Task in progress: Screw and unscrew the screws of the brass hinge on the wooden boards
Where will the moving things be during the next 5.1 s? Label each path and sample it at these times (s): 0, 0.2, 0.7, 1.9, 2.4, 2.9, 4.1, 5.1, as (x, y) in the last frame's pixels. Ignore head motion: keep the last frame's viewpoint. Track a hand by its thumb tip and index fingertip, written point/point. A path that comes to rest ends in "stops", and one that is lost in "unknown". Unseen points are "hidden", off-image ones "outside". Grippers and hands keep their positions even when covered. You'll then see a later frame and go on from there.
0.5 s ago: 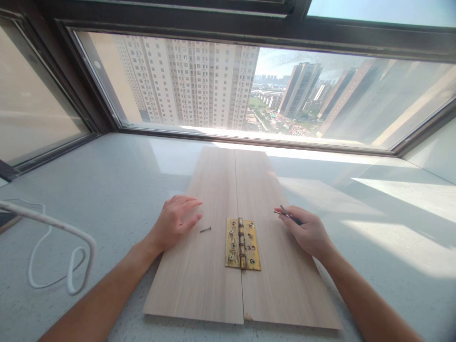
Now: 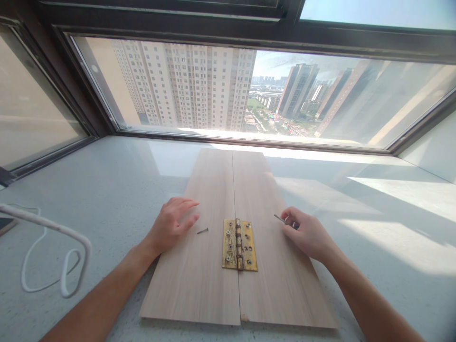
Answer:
small black-handled screwdriver: (288, 222) (293, 221) (293, 221) (261, 234) (260, 235) (271, 225) (275, 225) (263, 233)
metal screw: hidden hidden hidden (249, 234) (248, 234) (257, 231) (261, 233) (249, 234)
left hand: (195, 216)/(198, 205) (196, 216)/(199, 205) (195, 216)/(198, 205) (196, 215)/(198, 206) (196, 215)/(198, 205) (195, 213)/(198, 204) (195, 213)/(197, 207) (196, 211)/(194, 218)
right hand: (285, 225)/(283, 222) (284, 221)/(286, 222) (285, 220)/(286, 222) (254, 232)/(250, 235) (254, 233)/(251, 235) (261, 224)/(261, 229) (264, 226)/(264, 228) (256, 232)/(253, 234)

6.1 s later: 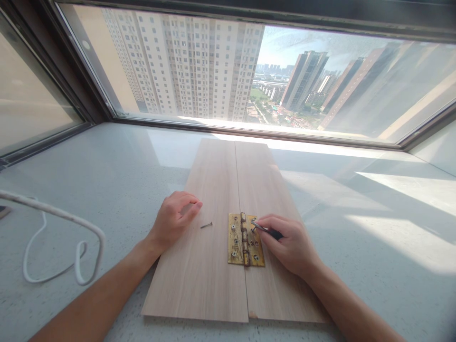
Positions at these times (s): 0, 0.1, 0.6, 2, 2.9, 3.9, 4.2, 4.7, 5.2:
small black-handled screwdriver: (269, 231) (268, 232) (268, 229) (268, 230) (276, 227) (276, 224) (275, 224) (275, 224) (276, 219)
left hand: (200, 204)/(199, 207) (200, 204)/(199, 207) (200, 204)/(200, 206) (255, 233)/(254, 235) (259, 229)/(259, 232) (258, 230)/(255, 230) (255, 227)/(258, 229) (260, 232)/(258, 230) (254, 226)/(260, 228)
right hand: (260, 229)/(255, 231) (260, 230)/(253, 231) (256, 228)/(260, 236) (257, 230)/(270, 242) (263, 228)/(264, 233) (259, 225)/(260, 232) (259, 225)/(262, 232) (258, 227)/(264, 234) (266, 217)/(267, 223)

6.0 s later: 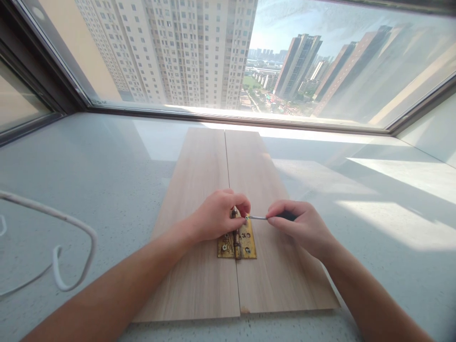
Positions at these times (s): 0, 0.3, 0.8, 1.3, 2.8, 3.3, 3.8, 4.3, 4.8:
small black-handled screwdriver: (274, 218) (274, 218) (253, 214) (251, 202) hidden hidden hidden hidden hidden
left hand: (244, 219)/(247, 217) (244, 219)/(249, 219) (243, 219)/(249, 220) (247, 218)/(247, 220) (243, 213)/(252, 196) (264, 186)/(283, 179) (260, 185)/(281, 184) (259, 184)/(282, 185) (260, 181)/(280, 185)
right hand: (268, 217)/(269, 220) (270, 219)/(269, 223) (268, 214)/(269, 225) (239, 206)/(243, 210) (243, 189)/(265, 210) (244, 199)/(248, 210) (241, 195)/(243, 210) (241, 192)/(245, 208) (242, 190)/(245, 208)

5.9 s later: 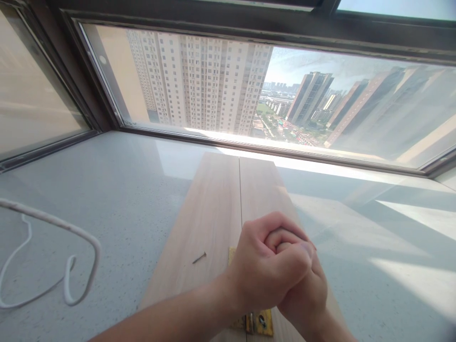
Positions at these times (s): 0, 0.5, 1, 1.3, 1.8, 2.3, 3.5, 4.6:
left hand: (302, 254)/(311, 249) (298, 257)/(311, 250) (300, 251)/(303, 243) (263, 197)/(273, 210) (229, 206)/(232, 215) (205, 220)/(209, 222) (200, 215)/(205, 218) (199, 216)/(203, 221)
right hand: (270, 248)/(268, 265) (274, 245)/(274, 267) (268, 243)/(266, 261) (258, 250)/(252, 260) (290, 282)/(290, 296) (283, 275)/(293, 295) (283, 276)/(288, 294) (275, 279)/(274, 285)

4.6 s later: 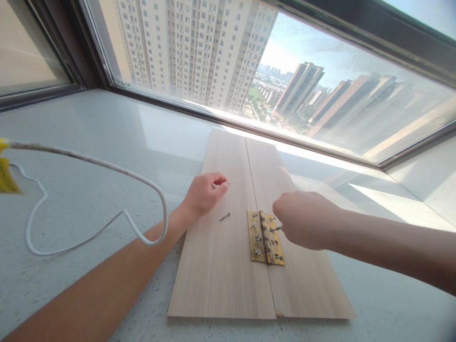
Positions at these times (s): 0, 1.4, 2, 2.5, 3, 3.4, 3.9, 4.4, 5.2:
right hand: (296, 228)/(294, 232) (294, 227)/(298, 234) (304, 222)/(305, 234) (294, 227)/(301, 236) (301, 223)/(299, 234) (294, 222)/(296, 228) (299, 225)/(297, 238) stops

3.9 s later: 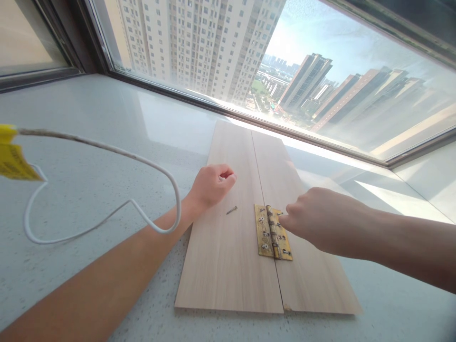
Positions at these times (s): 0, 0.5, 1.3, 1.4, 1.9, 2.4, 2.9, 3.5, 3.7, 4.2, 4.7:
right hand: (311, 221)/(308, 234) (314, 220)/(307, 230) (314, 220)/(310, 231) (313, 220)/(315, 234) (308, 222)/(306, 228) (311, 224)/(307, 235) (309, 230)/(308, 241) (309, 218)/(304, 227) (315, 228)/(315, 241) (305, 222)/(305, 229) (309, 220)/(316, 236)

